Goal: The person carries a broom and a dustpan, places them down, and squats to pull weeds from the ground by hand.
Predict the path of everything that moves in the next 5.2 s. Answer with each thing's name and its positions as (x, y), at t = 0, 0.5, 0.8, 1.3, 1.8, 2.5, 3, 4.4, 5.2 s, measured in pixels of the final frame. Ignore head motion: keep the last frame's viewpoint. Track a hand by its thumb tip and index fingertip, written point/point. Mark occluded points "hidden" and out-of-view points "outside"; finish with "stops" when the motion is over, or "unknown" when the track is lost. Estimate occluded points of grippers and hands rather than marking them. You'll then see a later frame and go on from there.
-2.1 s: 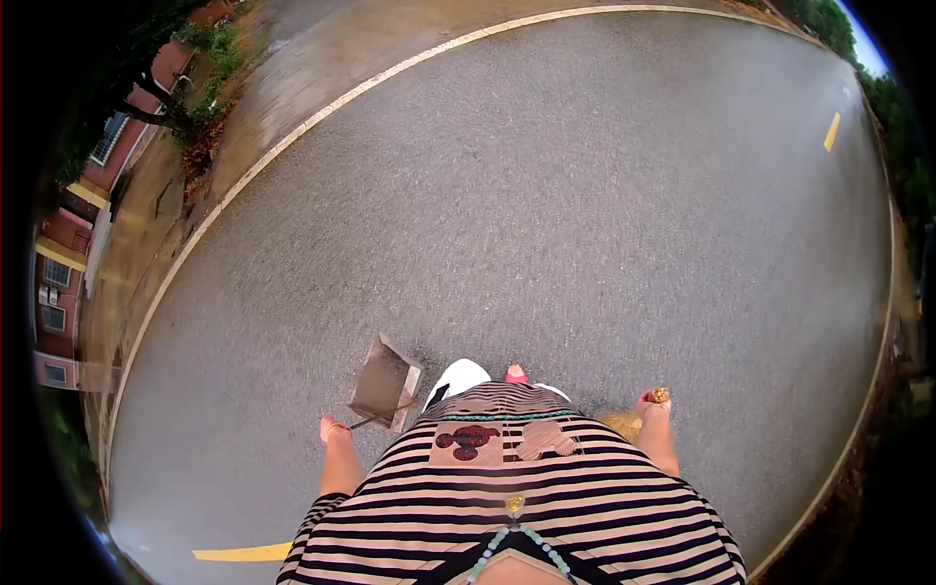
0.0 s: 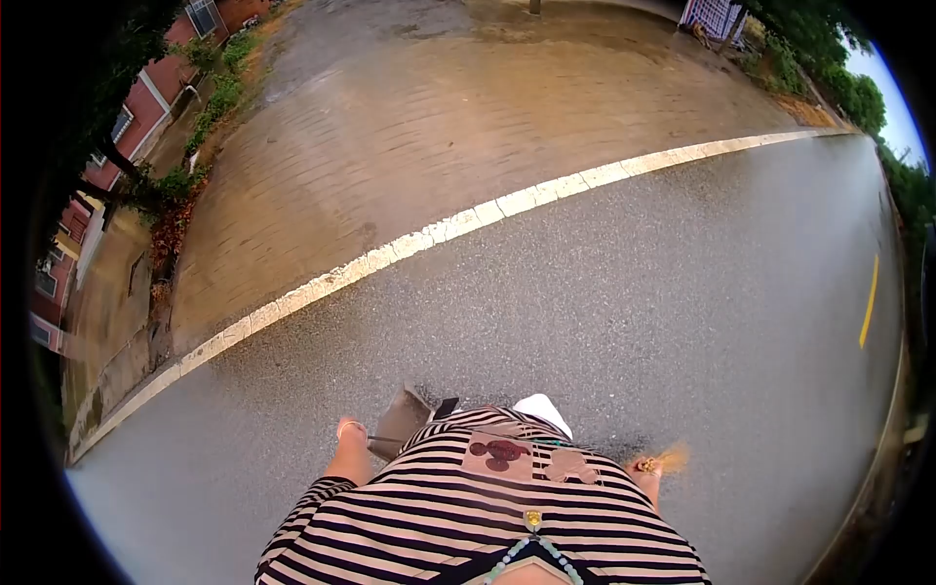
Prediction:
long-handled metal dustpan: (399, 421) (409, 260) (444, 223) (460, 163) (446, 100) (466, 71) (450, 54) (484, 10) outside
straw broom: (663, 462) (661, 342) (647, 262) (653, 161) (622, 124) (590, 43) (568, 34) (561, 13) (576, 8)
left hand: (347, 419)/(348, 419) (372, 301)/(374, 303) (394, 236)/(397, 237) (422, 157)/(425, 159) (432, 115)/(434, 114) (433, 68)/(434, 68) (433, 53)/(435, 54) (468, 5)/(469, 5) outside
right hand: (655, 458)/(650, 459) (663, 342)/(658, 340) (678, 243)/(673, 241) (646, 163)/(640, 164) (627, 122)/(623, 120) (589, 46)/(588, 47) (568, 34)/(566, 33) (570, 11)/(568, 11) (589, 6)/(588, 5)

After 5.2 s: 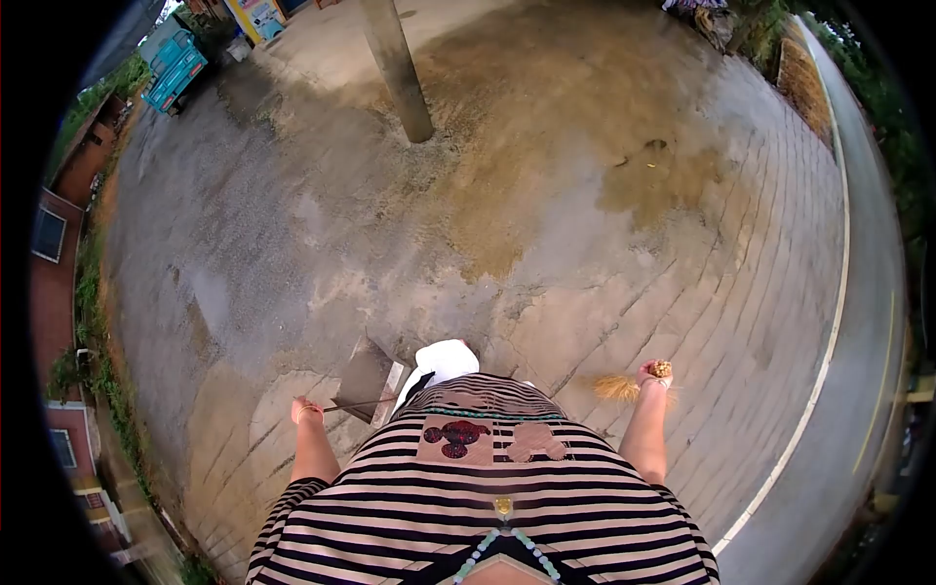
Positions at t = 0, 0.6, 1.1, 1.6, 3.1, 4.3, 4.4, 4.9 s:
long-handled metal dustpan: (370, 383) (430, 162) (485, 38) outside outside hidden hidden outside
straw broom: (622, 386) (629, 222) (632, 133) (578, 30) outside outside outside outside
left hand: (304, 395)/(304, 400) (406, 164)/(412, 170) (454, 33)/(460, 35) outside outside outside outside outside
right hand: (668, 367)/(664, 362) (647, 224)/(642, 219) (636, 133)/(632, 130) (582, 28)/(578, 30) outside outside stops

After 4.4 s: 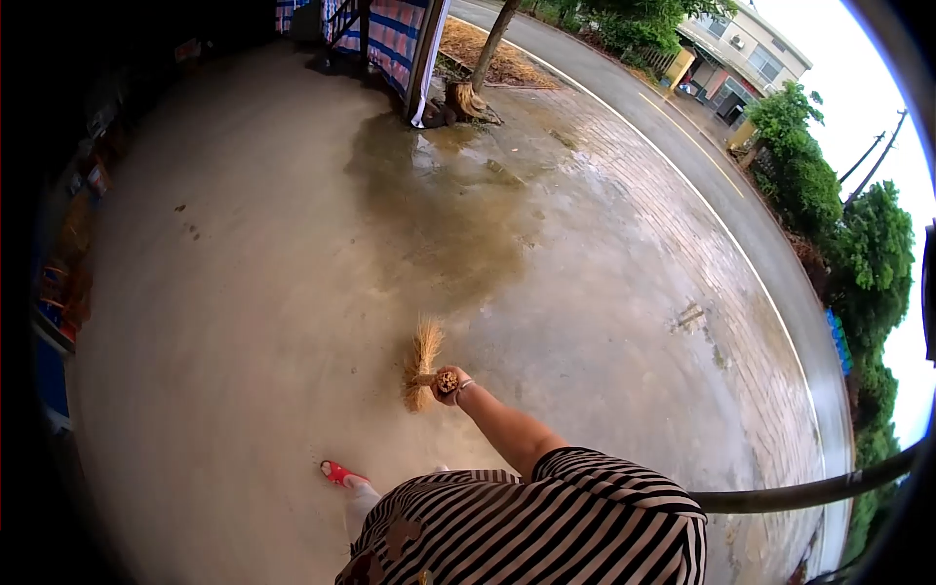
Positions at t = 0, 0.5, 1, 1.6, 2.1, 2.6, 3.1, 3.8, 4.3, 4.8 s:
long-handled metal dustpan: hidden (250, 494) (190, 461) (217, 469) (165, 409) (105, 351) (103, 328) (97, 263) (89, 242) (80, 244)
straw broom: (424, 369) (409, 318) (319, 320) (220, 212) (174, 203) (165, 185) (150, 163) (135, 168) (120, 161) (107, 164)
left hand: (313, 533)/(319, 536) (208, 458)/(211, 462) (152, 475)/(154, 476) (132, 444)/(132, 441) (93, 373)/(94, 371) (60, 308)/(59, 307) (58, 274)/(57, 273) (62, 229)/(62, 234) (59, 201)/(57, 208) unknown
right hand: (439, 367)/(436, 373) (384, 335)/(385, 340) (326, 289)/(320, 287) (224, 214)/(222, 217) (178, 193)/(175, 195) (170, 173)/(166, 173) (152, 163)/(150, 165) (136, 169)/(133, 168) (121, 161)/(119, 160) (109, 161)/(108, 162)

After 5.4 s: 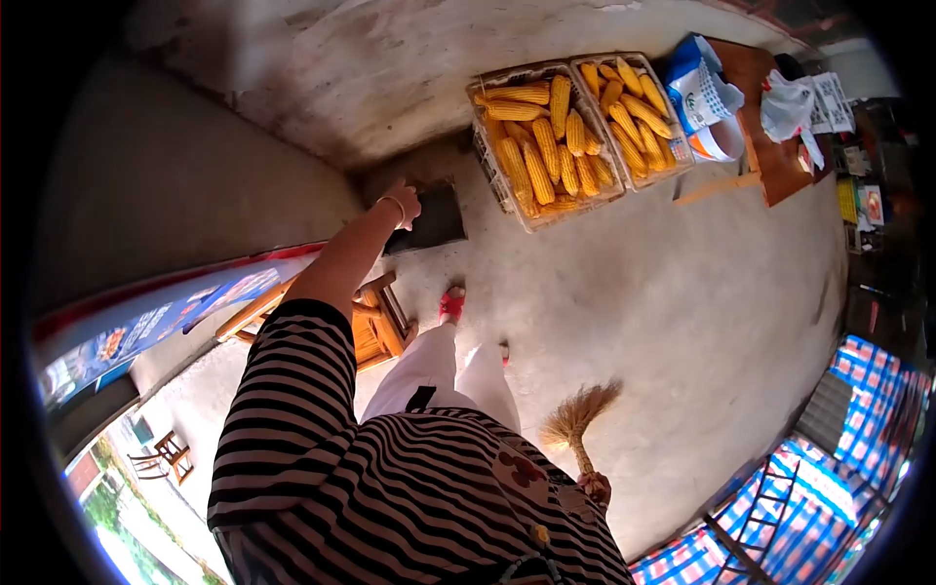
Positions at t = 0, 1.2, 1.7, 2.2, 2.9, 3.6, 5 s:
long-handled metal dustpan: (429, 216) (412, 185) (395, 183) (395, 183) (395, 183) (395, 183) hidden
straw broom: (578, 424) (584, 377) (585, 365) (532, 306) (447, 253) (399, 199) (381, 180)
left hand: (405, 233)/(405, 218) (390, 180)/(384, 168) (410, 193)/(415, 180) (371, 363)/(369, 359) (387, 439)/(386, 437) (384, 447)/(384, 445) (239, 447)/(235, 443)
right hand: (598, 474)/(590, 472) (607, 431)/(592, 429) (608, 414)/(592, 412) (576, 358)/(559, 360) (441, 269)/(429, 291) (348, 165)/(338, 172) (316, 463)/(324, 464)

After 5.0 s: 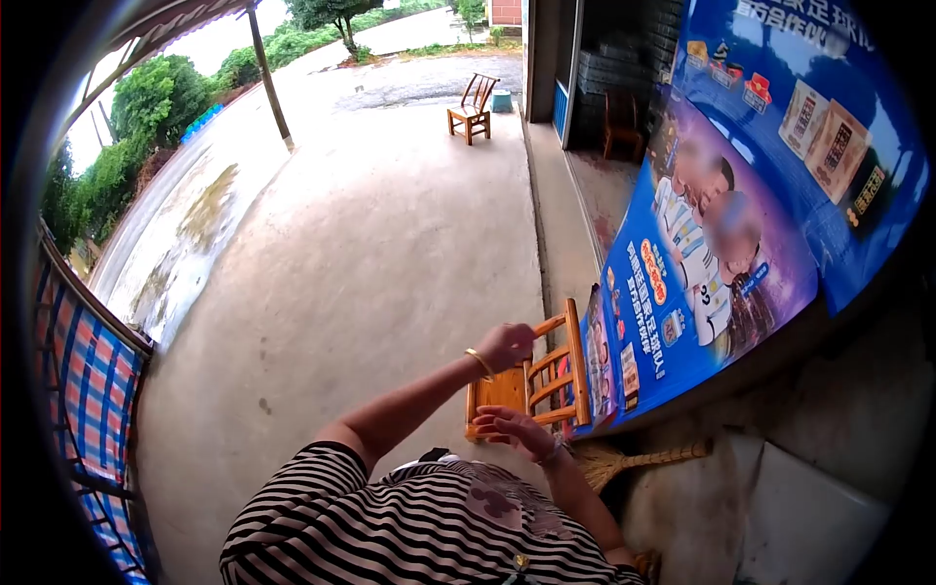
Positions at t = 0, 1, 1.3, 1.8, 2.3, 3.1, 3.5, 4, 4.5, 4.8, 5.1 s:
left hand: (531, 347)/(532, 342) (163, 238)/(168, 213) unknown
right hand: (497, 420)/(483, 411) (211, 290)/(231, 246) (124, 370)/(107, 296) (200, 264)/(187, 202) (318, 134)/(311, 99) (342, 77)/(337, 59) (460, 87)/(461, 84) (505, 232)/(505, 234) (478, 171)/(479, 174) (472, 156)/(472, 158) (476, 143)/(477, 145)

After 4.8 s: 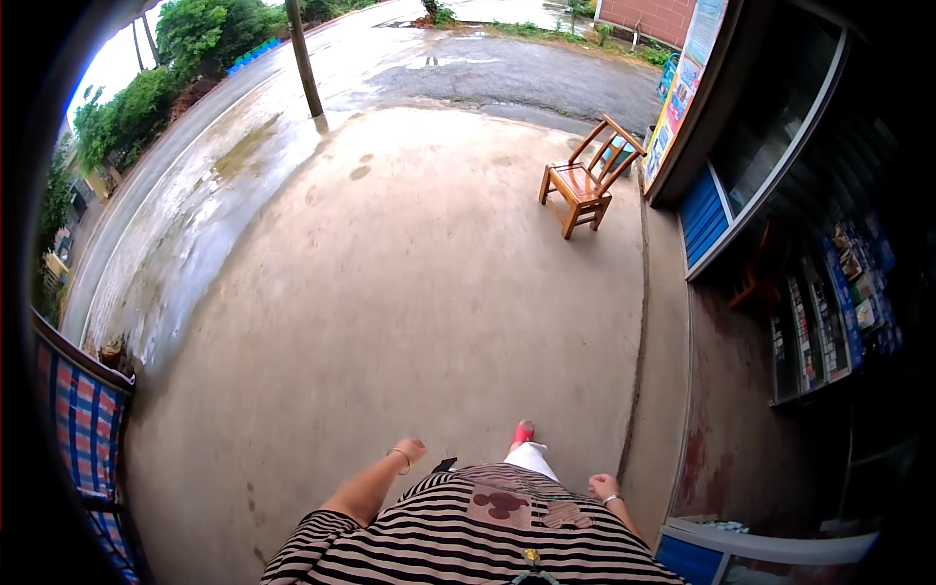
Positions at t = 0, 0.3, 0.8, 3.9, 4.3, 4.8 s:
left hand: (426, 450)/(424, 451) (446, 427)/(444, 427) (509, 159)/(507, 157) outside (478, 54)/(479, 54) (475, 67)/(475, 69)
right hand: (590, 480)/(590, 481) (607, 429)/(607, 431) (581, 278)/(581, 280) (528, 88)/(529, 90) (511, 89)/(511, 93) (507, 64)/(507, 66)

